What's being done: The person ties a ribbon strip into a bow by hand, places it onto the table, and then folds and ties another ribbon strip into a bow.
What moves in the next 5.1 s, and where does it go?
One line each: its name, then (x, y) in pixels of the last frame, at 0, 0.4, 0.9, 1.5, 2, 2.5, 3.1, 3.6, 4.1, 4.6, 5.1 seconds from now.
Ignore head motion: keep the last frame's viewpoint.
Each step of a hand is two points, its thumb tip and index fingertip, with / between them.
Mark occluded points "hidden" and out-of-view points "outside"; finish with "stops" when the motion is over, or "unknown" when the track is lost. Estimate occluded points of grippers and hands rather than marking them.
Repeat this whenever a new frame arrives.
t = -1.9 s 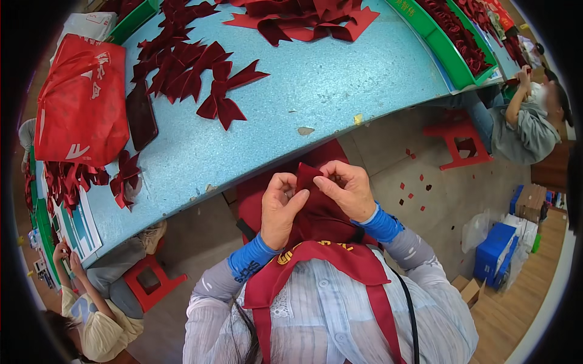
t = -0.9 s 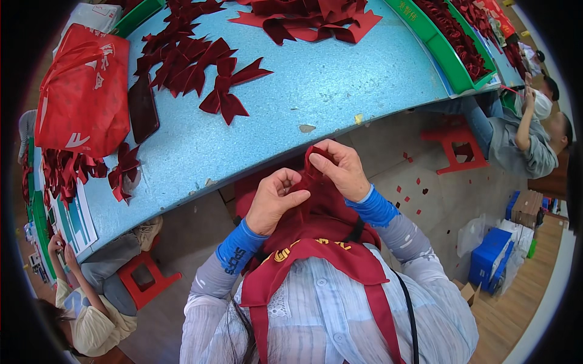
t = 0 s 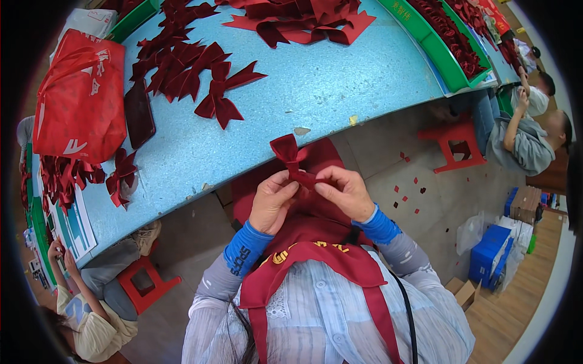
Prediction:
dark red velvet ribbon: (295, 169) (301, 166) (307, 172) (301, 176) (298, 174) (301, 184) (297, 182) (311, 178) (313, 170) (294, 137) (295, 101)
left hand: (296, 186)/(298, 173) (297, 184)/(298, 177) (305, 187)/(302, 179) (297, 178)/(300, 168) (292, 180)/(302, 169) (299, 187)/(305, 176) (289, 187)/(295, 175) (305, 190)/(309, 182) (305, 182)/(310, 177) (290, 135)/(295, 126) (272, 123)/(269, 95)
right hand: (320, 186)/(317, 180) (342, 176)/(340, 172) (321, 190)/(326, 188) (313, 198)/(319, 196) (331, 192)/(329, 186) (312, 193)/(314, 179) (344, 172)/(340, 169) (319, 168)/(315, 166) (323, 160)/(316, 160) (303, 169)/(298, 167) (322, 152)/(327, 148)

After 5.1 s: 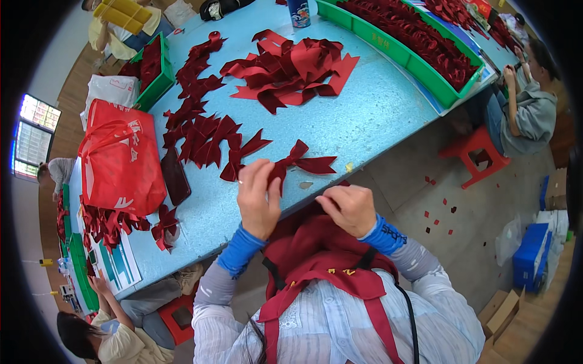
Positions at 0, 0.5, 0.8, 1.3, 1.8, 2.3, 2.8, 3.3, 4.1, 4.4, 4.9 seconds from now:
dark red velvet ribbon: (293, 162) (287, 167) (286, 168) (283, 166) (289, 162) (291, 160) (288, 159) (288, 159) (287, 188) (291, 192) (295, 189)
left hand: (278, 182)/(270, 161) (292, 201)/(288, 182) (294, 202)/(291, 184) (296, 200)/(291, 182) (300, 198)/(290, 168) (313, 191)/(301, 166) (302, 186)/(281, 160) (292, 187)/(279, 165) (288, 193)/(284, 184) (285, 191)/(283, 184) (287, 187)/(289, 184)
right hand: (323, 200)/(327, 195) (302, 184)/(291, 168) (302, 171)/(299, 161) (275, 145)/(274, 141) (319, 149)/(314, 143) (297, 147)/(303, 143) (307, 157)/(303, 142) (300, 163)/(294, 142) (300, 196)/(301, 182) (300, 201)/(304, 192) (305, 196)/(307, 188)

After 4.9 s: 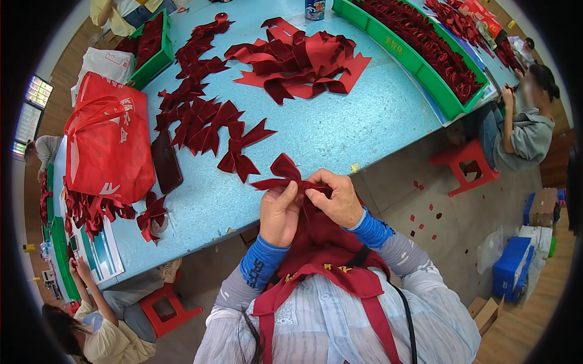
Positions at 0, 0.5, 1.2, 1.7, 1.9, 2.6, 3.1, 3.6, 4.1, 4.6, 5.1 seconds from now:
dark red velvet ribbon: (299, 185) (285, 180) (285, 179) (306, 187) (310, 184) (316, 185) (312, 191) (305, 188) (310, 195) (316, 195) (304, 188)
left hand: (291, 182)/(293, 179) (277, 178)/(279, 175) (272, 177)/(274, 176) (293, 185)/(299, 185) (285, 185)/(291, 179) (267, 181)/(253, 171) (304, 194)/(302, 185) (297, 190)/(295, 186) (304, 195)/(305, 191) (306, 195)/(311, 187) (294, 188)/(300, 187)
right hand: (309, 193)/(311, 185) (322, 176)/(315, 171) (322, 206)/(321, 193) (325, 188)/(323, 179) (320, 192)/(318, 184) (328, 189)/(326, 183) (331, 185)/(326, 176) (336, 180)/(336, 163) (319, 191)/(318, 187) (327, 177)/(326, 176) (346, 167)/(334, 166)

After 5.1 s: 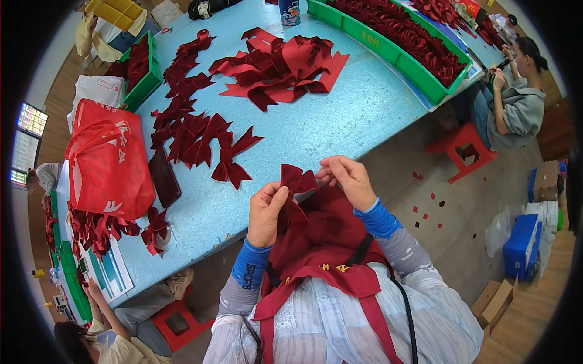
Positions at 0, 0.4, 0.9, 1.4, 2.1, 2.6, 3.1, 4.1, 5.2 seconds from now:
dark red velvet ribbon: (294, 188) (293, 189) (282, 187) (285, 195) (298, 167) (299, 168) (286, 172) stops
left hand: (285, 189)/(290, 188) (284, 191)/(288, 184) (279, 192)/(275, 175) (279, 187)/(279, 176) (302, 193)/(290, 163) (300, 202)/(295, 165) (269, 211)/(256, 195) (272, 222)/(261, 212) (218, 181)/(220, 158)
right hand: (333, 163)/(322, 164) (331, 161)/(326, 150) (353, 166)/(350, 160) (325, 192)/(320, 184) (329, 177)/(334, 151) (307, 194)/(306, 162) (332, 192)/(330, 173) (317, 193)/(314, 171) (463, 260)/(453, 259)

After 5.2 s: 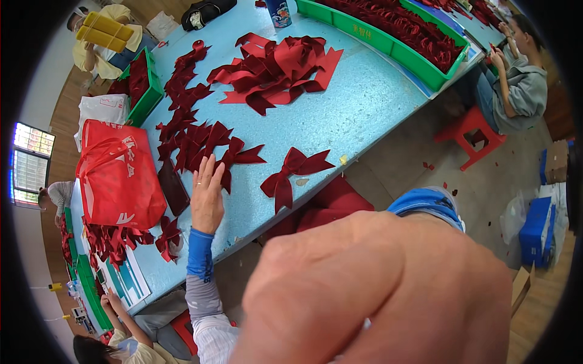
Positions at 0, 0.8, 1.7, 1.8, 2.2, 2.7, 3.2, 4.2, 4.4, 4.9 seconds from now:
dark red velvet ribbon: (287, 171) (287, 171) (302, 226) (304, 228) (316, 241) (333, 227) (335, 233) (324, 270) (317, 273) (309, 253)
left hand: (224, 188)/(223, 165) (269, 229)/(269, 232) (297, 256)/(303, 241) (296, 257)/(306, 243) (303, 246)/(311, 244) (270, 247)/(279, 259) (291, 258)/(290, 264) (308, 283)/(298, 288) (297, 277)/(290, 283) (266, 261)/(266, 266)
right hand: (464, 253)/(452, 254) (353, 177)/(344, 173) (319, 225)/(313, 220) (320, 227)/(315, 222) (332, 230)/(330, 223) (395, 179)/(395, 178) (387, 185)/(389, 179) (342, 264)/(342, 258) (338, 275)/(341, 266) (343, 246)/(351, 241)

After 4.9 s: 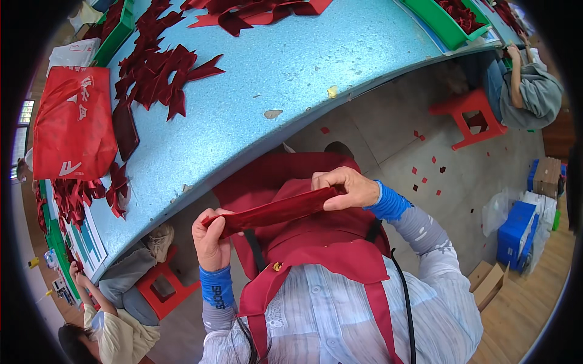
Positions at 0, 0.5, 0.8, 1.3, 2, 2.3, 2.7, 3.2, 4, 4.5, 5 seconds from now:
dark red velvet ribbon: (276, 211) (272, 206) (279, 199) (284, 191) (285, 181) (281, 192) (289, 194) (293, 193) (343, 177) (400, 168) (339, 177)
left hand: (221, 218)/(221, 224) (205, 216)/(204, 215) (202, 214)/(202, 212) (197, 218)/(198, 219) (198, 210)/(206, 217) (184, 212)/(191, 217) (209, 207)/(215, 223) (202, 209)/(208, 224) (219, 195)/(229, 196) (322, 194)/(309, 160) (324, 158)/(331, 148)
right hand: (322, 207)/(333, 201) (330, 193)/(346, 192) (346, 183)/(365, 177) (359, 156)/(376, 156) (367, 135)/(370, 143) (356, 142)/(361, 154) (357, 151)/(363, 157) (356, 141)/(365, 153) (449, 137)/(443, 136) (409, 153)/(403, 142) (362, 189)/(353, 171)

